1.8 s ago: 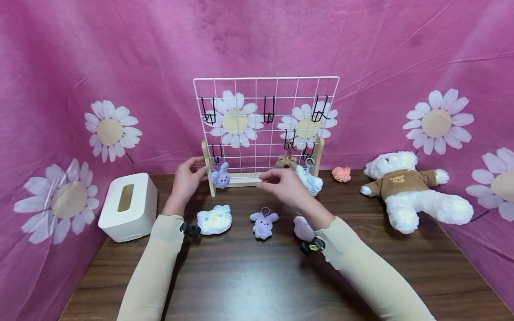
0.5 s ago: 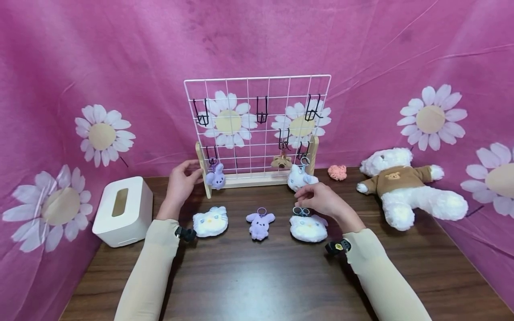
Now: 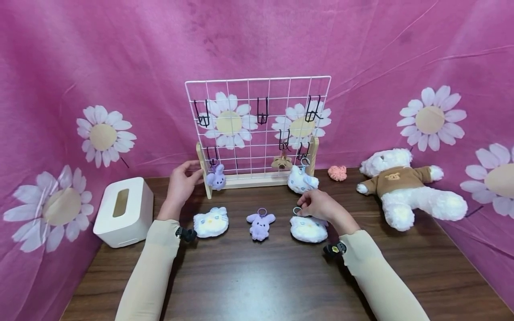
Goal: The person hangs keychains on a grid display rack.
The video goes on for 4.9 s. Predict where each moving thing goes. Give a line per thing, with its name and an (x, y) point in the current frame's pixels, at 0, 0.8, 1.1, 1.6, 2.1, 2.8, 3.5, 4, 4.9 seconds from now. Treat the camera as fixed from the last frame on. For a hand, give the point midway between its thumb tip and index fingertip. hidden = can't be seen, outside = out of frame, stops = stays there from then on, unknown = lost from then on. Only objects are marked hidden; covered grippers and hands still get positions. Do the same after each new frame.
white plush cat keychain: (308, 230) (308, 229) (308, 229) (308, 226) (307, 222) (307, 213) (306, 202) (311, 190) (318, 157)
right hand: (304, 213) (306, 213) (307, 207) (310, 201) (314, 196) (315, 190) (314, 183) (319, 167) (332, 128)

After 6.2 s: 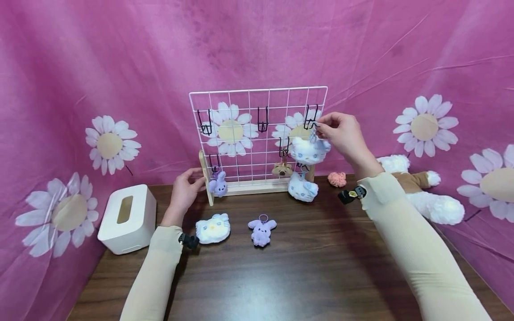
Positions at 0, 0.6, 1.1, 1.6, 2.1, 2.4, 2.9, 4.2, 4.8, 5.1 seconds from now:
right hand: (323, 123) (322, 121) (322, 120) (326, 122) (326, 135) (320, 145) (301, 169) (269, 215) (268, 220) (268, 220)

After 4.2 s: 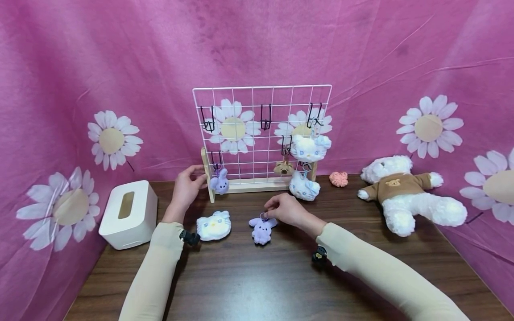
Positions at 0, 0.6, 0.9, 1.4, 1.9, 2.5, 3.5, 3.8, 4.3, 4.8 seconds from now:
purple plush bunny keychain: (262, 231) (262, 231) (262, 231) (262, 231) (262, 231) (262, 230) (262, 220) (262, 216) (262, 206) (263, 197)
right hand: (270, 214) (268, 219) (269, 218) (268, 218) (267, 216) (267, 211) (266, 203) (266, 202) (266, 191) (267, 179)

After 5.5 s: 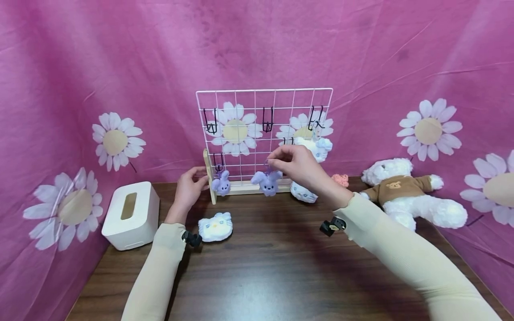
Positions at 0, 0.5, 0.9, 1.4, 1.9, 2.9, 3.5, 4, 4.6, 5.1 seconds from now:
purple plush bunny keychain: (267, 183) (270, 166) (272, 157) (271, 154) (269, 152) (267, 146) stops
right hand: (274, 161) (277, 143) (279, 132) (278, 126) (277, 126) (276, 124) (279, 125) (277, 135) (259, 161) (242, 180)

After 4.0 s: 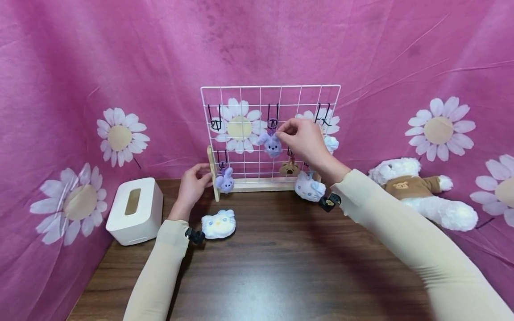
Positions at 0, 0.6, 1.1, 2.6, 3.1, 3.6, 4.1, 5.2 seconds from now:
right hand: (282, 133) (264, 159) (246, 178) (225, 213) (229, 214) (229, 212) (228, 210) (227, 199)

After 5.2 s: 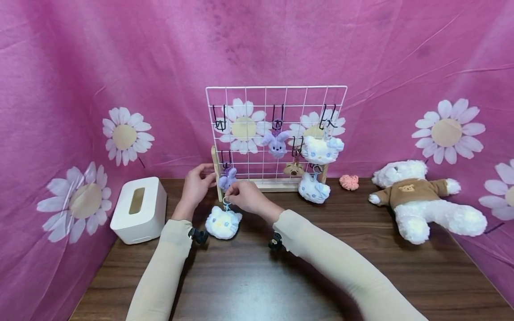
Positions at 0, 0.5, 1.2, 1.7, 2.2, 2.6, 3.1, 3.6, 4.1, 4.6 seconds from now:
white plush cat keychain: (223, 223) (225, 215) (225, 201) (225, 191) (224, 180) (222, 171) (220, 158) (219, 156) (220, 151) (220, 150)
right hand: (230, 199) (227, 193) (226, 182) (225, 168) (220, 154) (220, 143) (220, 129) (222, 125) (225, 122) (227, 119)

